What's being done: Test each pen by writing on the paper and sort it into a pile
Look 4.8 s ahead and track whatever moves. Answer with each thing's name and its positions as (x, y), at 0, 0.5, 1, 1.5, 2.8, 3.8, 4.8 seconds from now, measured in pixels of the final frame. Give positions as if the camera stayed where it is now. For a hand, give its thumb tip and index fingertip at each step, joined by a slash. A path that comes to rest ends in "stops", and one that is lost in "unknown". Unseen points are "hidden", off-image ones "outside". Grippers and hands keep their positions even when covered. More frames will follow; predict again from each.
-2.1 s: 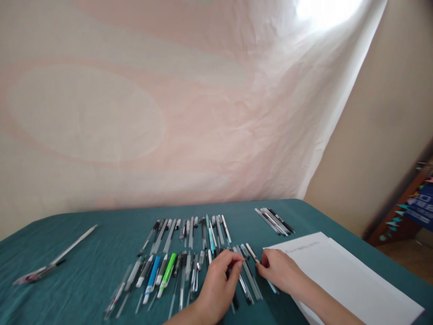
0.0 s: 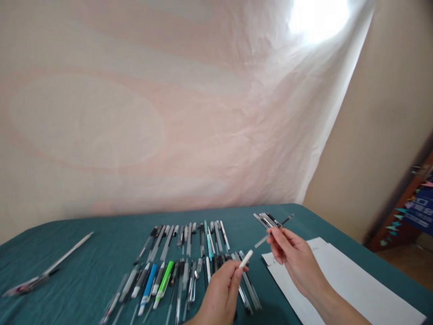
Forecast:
right hand: (275, 230)/(268, 233) (269, 234)/(264, 240) (257, 248)/(251, 256) (250, 265)/(249, 268) (264, 250)/(264, 243) (261, 260)/(256, 249) (257, 261)/(248, 256)

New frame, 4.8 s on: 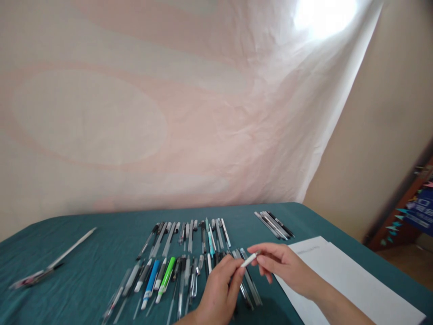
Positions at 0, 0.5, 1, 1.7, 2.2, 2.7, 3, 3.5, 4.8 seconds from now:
white and light blue pen: (244, 265) (243, 264) (241, 265) (238, 268) (239, 268) (238, 266) (238, 267) (238, 267) (295, 235)
left hand: (244, 271)/(253, 267) (243, 269)/(251, 268) (243, 269)/(249, 274) (242, 268)/(244, 277) (242, 268)/(243, 277) (241, 268)/(243, 277) (241, 268)/(243, 277) (241, 269)/(243, 277) (253, 292)/(259, 285)
right hand: (259, 258)/(249, 253) (256, 254)/(248, 253) (256, 254)/(246, 250) (254, 255)/(246, 255) (256, 255)/(248, 253) (255, 255)/(246, 250) (255, 256)/(246, 252) (255, 257)/(247, 262) (277, 238)/(274, 241)

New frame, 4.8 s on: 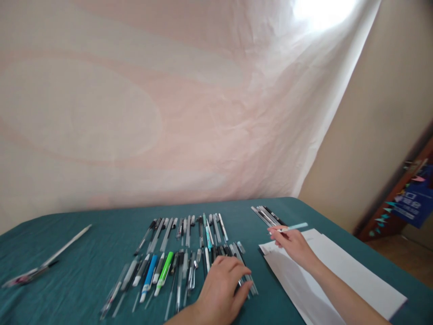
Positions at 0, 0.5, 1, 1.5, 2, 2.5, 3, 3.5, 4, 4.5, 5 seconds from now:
white and light blue pen: (290, 228) (297, 239) (295, 240) (296, 240) (295, 239) (295, 240) (296, 240) (291, 247) (248, 250) (251, 253) (258, 268)
clear pen cap: (241, 247) (241, 247) (241, 247) (241, 247) (241, 247) (241, 247) (241, 247) (241, 247) (240, 246) (234, 240) (228, 251)
left hand: (249, 283)/(255, 277) (256, 298)/(264, 289) (256, 298)/(262, 288) (255, 296)/(261, 289) (256, 296)/(260, 289) (255, 296)/(261, 289) (256, 296)/(260, 289) (253, 292)/(256, 289) (243, 269)/(246, 279) (230, 249)/(229, 245) (221, 242)/(224, 247)
right hand: (273, 231)/(270, 234) (278, 241)/(281, 249) (279, 242)/(281, 249) (280, 242)/(282, 249) (280, 243)/(282, 248) (280, 243)/(283, 249) (281, 242)/(283, 248) (274, 240)/(270, 239) (244, 247)/(241, 240) (239, 244)/(241, 237) (246, 260)/(235, 245)

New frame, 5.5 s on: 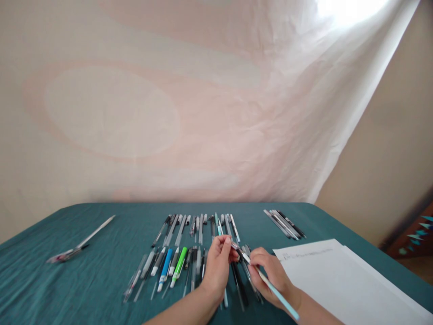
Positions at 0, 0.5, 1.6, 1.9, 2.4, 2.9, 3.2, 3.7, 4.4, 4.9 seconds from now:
white and light blue pen: hidden hidden (264, 249) (266, 250) (266, 247) (268, 221) (282, 223) (281, 222) stops
clear pen cap: (237, 249) (240, 247) (228, 235) (229, 234) (225, 233) (247, 214) (268, 214) stops
left hand: (231, 238)/(232, 241) (240, 243)/(239, 241) (239, 243)/(222, 225) (242, 243)/(223, 226) (236, 238)/(218, 224) (239, 253)/(239, 241) (243, 270)/(256, 271) (245, 273)/(257, 278) (241, 258)/(248, 255) (240, 255)/(245, 251)
right hand: (254, 269)/(250, 267) (251, 266)/(246, 261) (247, 266)/(243, 264) (248, 266)/(242, 264) (251, 261)/(242, 252) (272, 231)/(270, 235) (285, 229)/(286, 236) (283, 231)/(285, 232) (265, 237)/(268, 240) (256, 263)/(258, 257)

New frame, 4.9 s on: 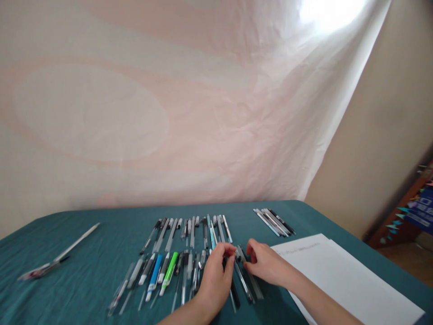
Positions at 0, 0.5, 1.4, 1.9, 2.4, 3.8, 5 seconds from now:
translucent grey pen: (252, 276) (259, 267) (248, 250) (254, 254) (208, 236) (212, 239) (214, 245)
thin black-tipped ink refill: hidden hidden (241, 238) (250, 233) (251, 238) (229, 238) hidden
left hand: (232, 257)/(236, 253) (233, 257)/(237, 253) (246, 264)/(247, 260) (254, 279)/(256, 277) (223, 238)/(224, 239) (222, 239)/(222, 236) (228, 245)/(225, 242)
right hand: (248, 264)/(250, 258) (256, 261)/(253, 251) (243, 243)/(250, 241) (252, 235)/(257, 222) (254, 240)/(249, 241) (252, 236)/(247, 236) (243, 247)/(243, 247)

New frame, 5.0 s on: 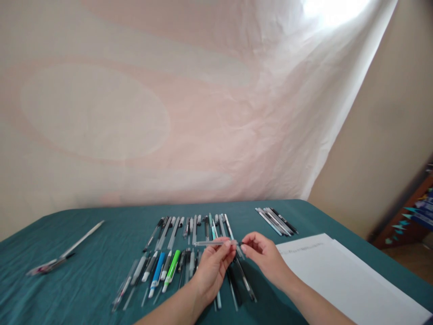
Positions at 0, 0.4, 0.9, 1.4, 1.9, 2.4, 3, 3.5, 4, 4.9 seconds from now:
left hand: (230, 243)/(226, 241) (232, 245)/(229, 241) (232, 245)/(229, 242) (233, 246)/(230, 243) (234, 247)/(232, 244) (234, 246)/(232, 244) stops
right hand: (244, 246)/(245, 246) (244, 246)/(245, 246) (244, 247)/(241, 246) (244, 248)/(242, 252) (245, 249)/(244, 256) (245, 249)/(244, 258) (245, 249)/(244, 256) (245, 252)/(243, 254) (246, 249)/(246, 258) (245, 247)/(248, 262)

